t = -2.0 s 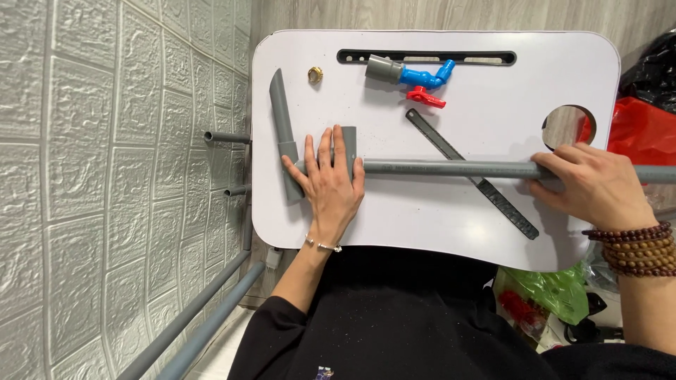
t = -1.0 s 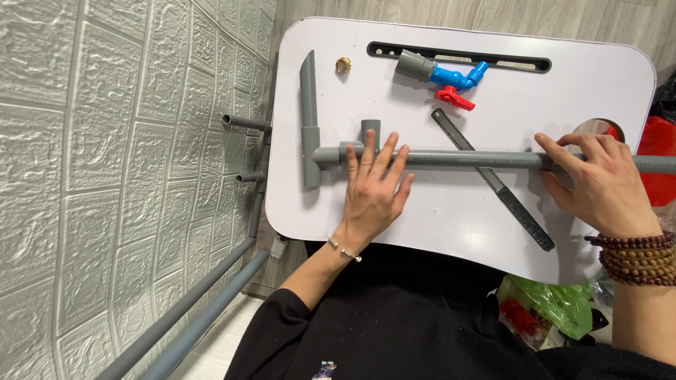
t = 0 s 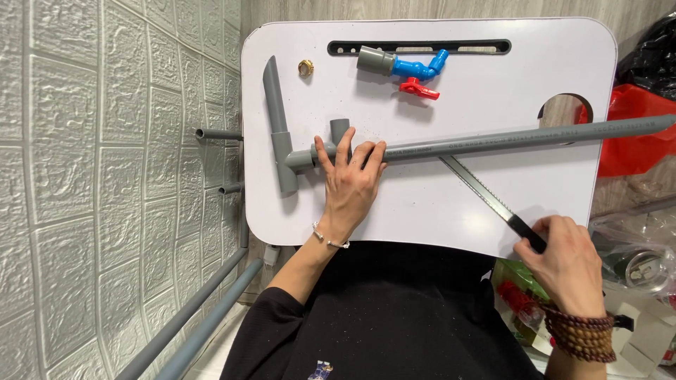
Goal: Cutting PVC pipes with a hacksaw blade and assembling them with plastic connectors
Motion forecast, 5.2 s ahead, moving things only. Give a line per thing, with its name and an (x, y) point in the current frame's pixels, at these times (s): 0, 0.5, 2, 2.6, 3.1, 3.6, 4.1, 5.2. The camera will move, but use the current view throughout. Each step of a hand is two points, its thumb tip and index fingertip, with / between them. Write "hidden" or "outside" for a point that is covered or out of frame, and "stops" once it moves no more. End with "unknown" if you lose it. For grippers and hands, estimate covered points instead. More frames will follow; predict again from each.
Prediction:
hacksaw blade with black handle: (496, 205) (518, 219) hidden (435, 170) (421, 162) stops
left hand: (382, 161)/(382, 143) (373, 163)/(389, 138) (402, 171)/(404, 141) (389, 160)/(398, 147) (397, 160)/(403, 149) (383, 163)/(391, 147) (399, 162)/(408, 143) (404, 154)/(401, 142)
right hand: (518, 240)/(537, 233) (552, 268)/(563, 248) unknown

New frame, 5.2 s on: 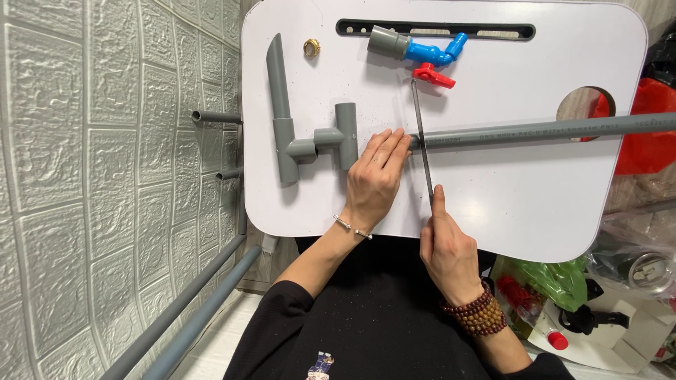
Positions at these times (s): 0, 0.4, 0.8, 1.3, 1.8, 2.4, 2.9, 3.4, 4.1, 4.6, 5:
hacksaw blade with black handle: (425, 155) (426, 156) (429, 158) (430, 160) (430, 159) (430, 156) (426, 151) (441, 147) (431, 147) (427, 136) (426, 130)
right hand: (432, 225)/(436, 189) (433, 227)/(437, 191) (434, 230)/(439, 192) (435, 232)/(440, 194) (433, 229)/(437, 192) (439, 228)/(442, 189) (438, 224)/(441, 185) (448, 221)/(450, 185) (440, 218)/(442, 183) (438, 208)/(441, 171) (436, 203)/(440, 167)

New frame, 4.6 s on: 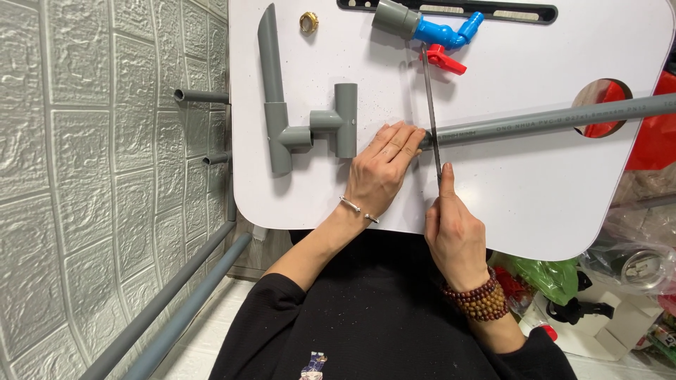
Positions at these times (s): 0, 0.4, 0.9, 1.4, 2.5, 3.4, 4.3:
long gray PVC pipe: (549, 121) (550, 121) (571, 141) (596, 133) (588, 131) stops
hacksaw blade with black handle: (433, 128) (433, 121) (487, 153) (494, 153) (487, 148) (486, 143) (486, 140)
left hand: (422, 148)/(425, 128) (422, 148)/(423, 128) (442, 153)/(445, 136) (466, 141)/(471, 126) (471, 137)/(472, 125) stops
right hand: (440, 205)/(446, 166) (439, 199)/(445, 162) (489, 226)/(490, 200) (493, 222)/(502, 192) (479, 222)/(497, 185) (472, 223)/(494, 180) (471, 218)/(493, 174)

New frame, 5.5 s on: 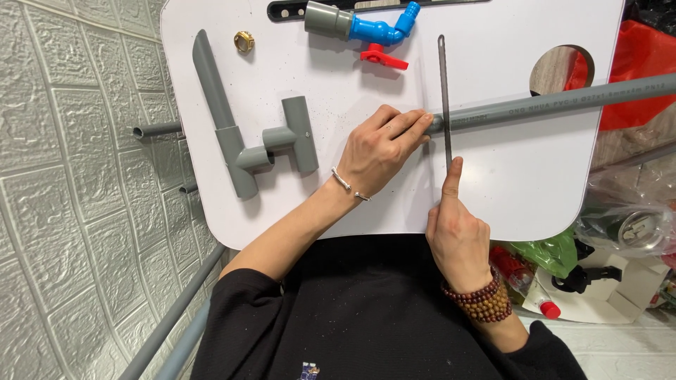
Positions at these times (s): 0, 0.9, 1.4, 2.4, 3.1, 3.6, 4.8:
long gray PVC pipe: (545, 104) (543, 104) (546, 105) (543, 105) (549, 103) (513, 106) (507, 112)
hacksaw blade with black handle: (447, 121) (444, 108) (445, 104) (443, 107) (454, 129) (474, 121) (426, 145)
left hand: (427, 130)/(427, 115) (427, 130)/(426, 115) (428, 131)/(428, 116) (426, 130)/(428, 116) (425, 130)/(426, 114) (359, 132)/(367, 120) (430, 185)/(429, 184)
right hand: (443, 206)/(458, 158) (442, 194)/(456, 147) (440, 192)/(455, 145) (439, 194)/(455, 147) (454, 207)/(459, 170) (473, 203)/(473, 165) (440, 225)/(427, 203)

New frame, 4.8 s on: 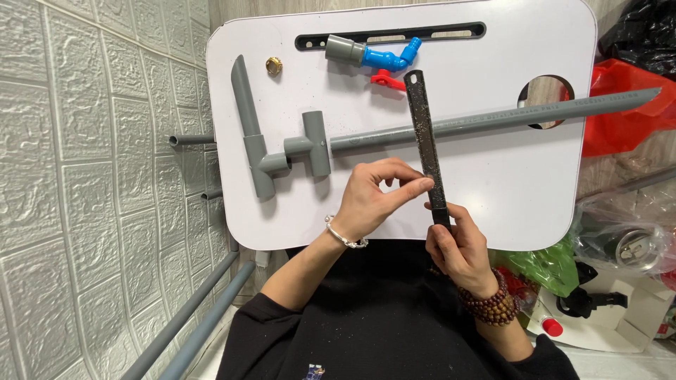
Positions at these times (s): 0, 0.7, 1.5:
hacksaw blade with black handle: (428, 154) (408, 170) (419, 165)
left hand: (429, 184)/(429, 183) (391, 125)/(392, 128) (415, 167)/(412, 170)
right hand: (440, 226)/(428, 206) (428, 235)/(415, 217) (434, 233)/(421, 214)

